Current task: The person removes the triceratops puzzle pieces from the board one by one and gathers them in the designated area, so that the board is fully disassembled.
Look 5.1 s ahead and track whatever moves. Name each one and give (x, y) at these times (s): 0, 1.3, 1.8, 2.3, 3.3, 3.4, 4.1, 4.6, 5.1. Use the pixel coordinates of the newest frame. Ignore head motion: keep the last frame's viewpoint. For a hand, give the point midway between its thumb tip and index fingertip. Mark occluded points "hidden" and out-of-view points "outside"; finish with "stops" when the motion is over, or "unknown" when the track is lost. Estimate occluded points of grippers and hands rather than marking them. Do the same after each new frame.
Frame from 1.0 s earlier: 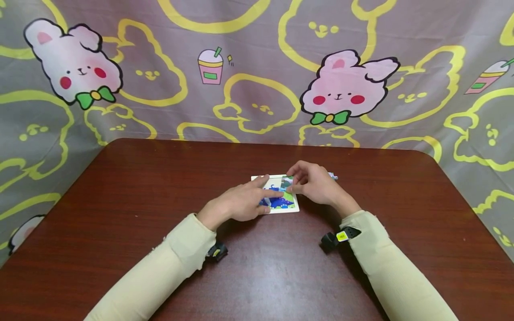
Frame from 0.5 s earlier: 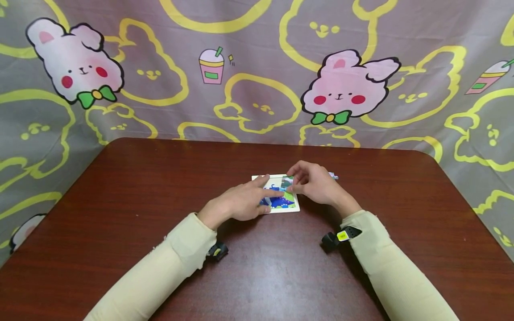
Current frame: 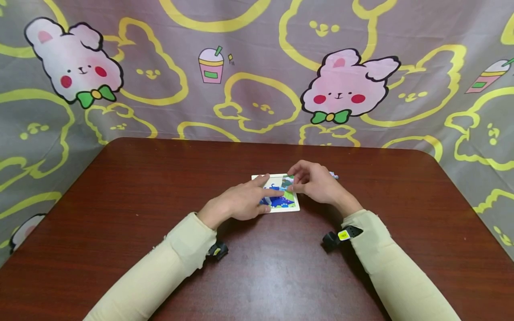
teal mountain corner puzzle piece: (288, 182) (341, 171) (349, 176) stops
right hand: (288, 182) (342, 172) (352, 176) (351, 171) (270, 186) (266, 188) stops

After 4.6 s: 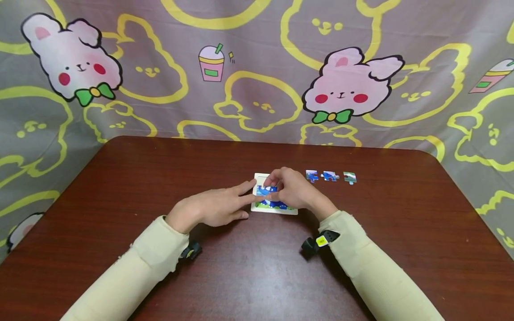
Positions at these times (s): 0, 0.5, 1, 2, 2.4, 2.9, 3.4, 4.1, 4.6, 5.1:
light blue edge puzzle piece: (263, 190) (264, 189) (268, 186) (289, 170) (310, 176) (314, 188) (315, 189) hidden hidden hidden
left hand: (258, 207) (258, 207) (257, 209) (260, 209) (269, 211) unknown
right hand: (265, 193) (267, 192) (270, 187) (292, 172) (313, 177) (318, 191) (319, 191) (298, 187) (279, 192) (277, 192)

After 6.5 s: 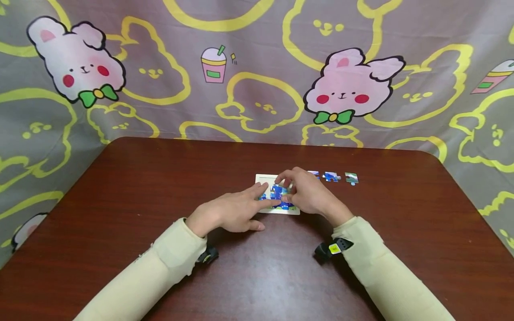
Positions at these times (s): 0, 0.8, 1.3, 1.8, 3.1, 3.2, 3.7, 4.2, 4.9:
dark blue center puzzle piece: (277, 191) (278, 191) (278, 190) (279, 189) (312, 177) (316, 178) (338, 188) (335, 191) (334, 191)
right hand: (280, 192) (282, 191) (281, 191) (281, 190) (315, 178) (321, 179) (341, 189) (338, 193) (337, 188)

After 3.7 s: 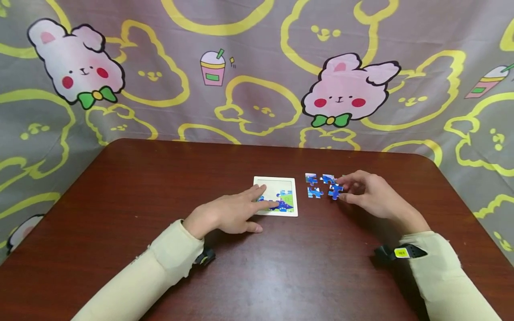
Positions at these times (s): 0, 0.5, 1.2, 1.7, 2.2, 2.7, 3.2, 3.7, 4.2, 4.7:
green and light blue edge puzzle piece: (287, 196) (287, 196) (287, 196) (287, 196) (287, 196) (287, 197) (287, 197) (286, 195) (286, 195) (300, 189)
right hand: (338, 191) (336, 195) (334, 190) (301, 192) (284, 199) (283, 200) (284, 200) (283, 200) (285, 198) (299, 191)

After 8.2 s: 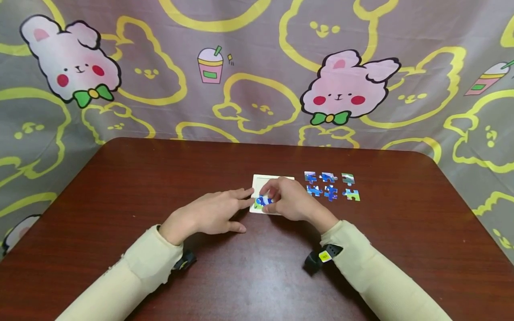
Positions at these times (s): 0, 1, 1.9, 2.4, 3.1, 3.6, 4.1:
green and blue corner puzzle piece: (262, 202) (262, 201) (261, 201) (261, 201) (270, 192) (300, 195) (316, 208)
right hand: (261, 204) (263, 202) (262, 202) (263, 204) (271, 193) (301, 197) (317, 209)

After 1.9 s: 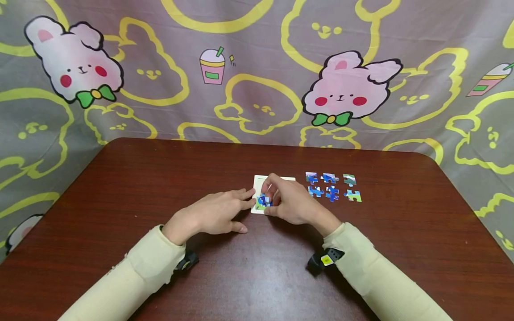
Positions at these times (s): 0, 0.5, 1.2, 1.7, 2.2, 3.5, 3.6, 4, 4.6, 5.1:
green and blue corner puzzle piece: (263, 202) (263, 202) (271, 193) (301, 195) (318, 209) hidden hidden hidden hidden hidden
right hand: (264, 203) (264, 205) (273, 194) (302, 197) (319, 210) (305, 205) (296, 205) (272, 204) stops

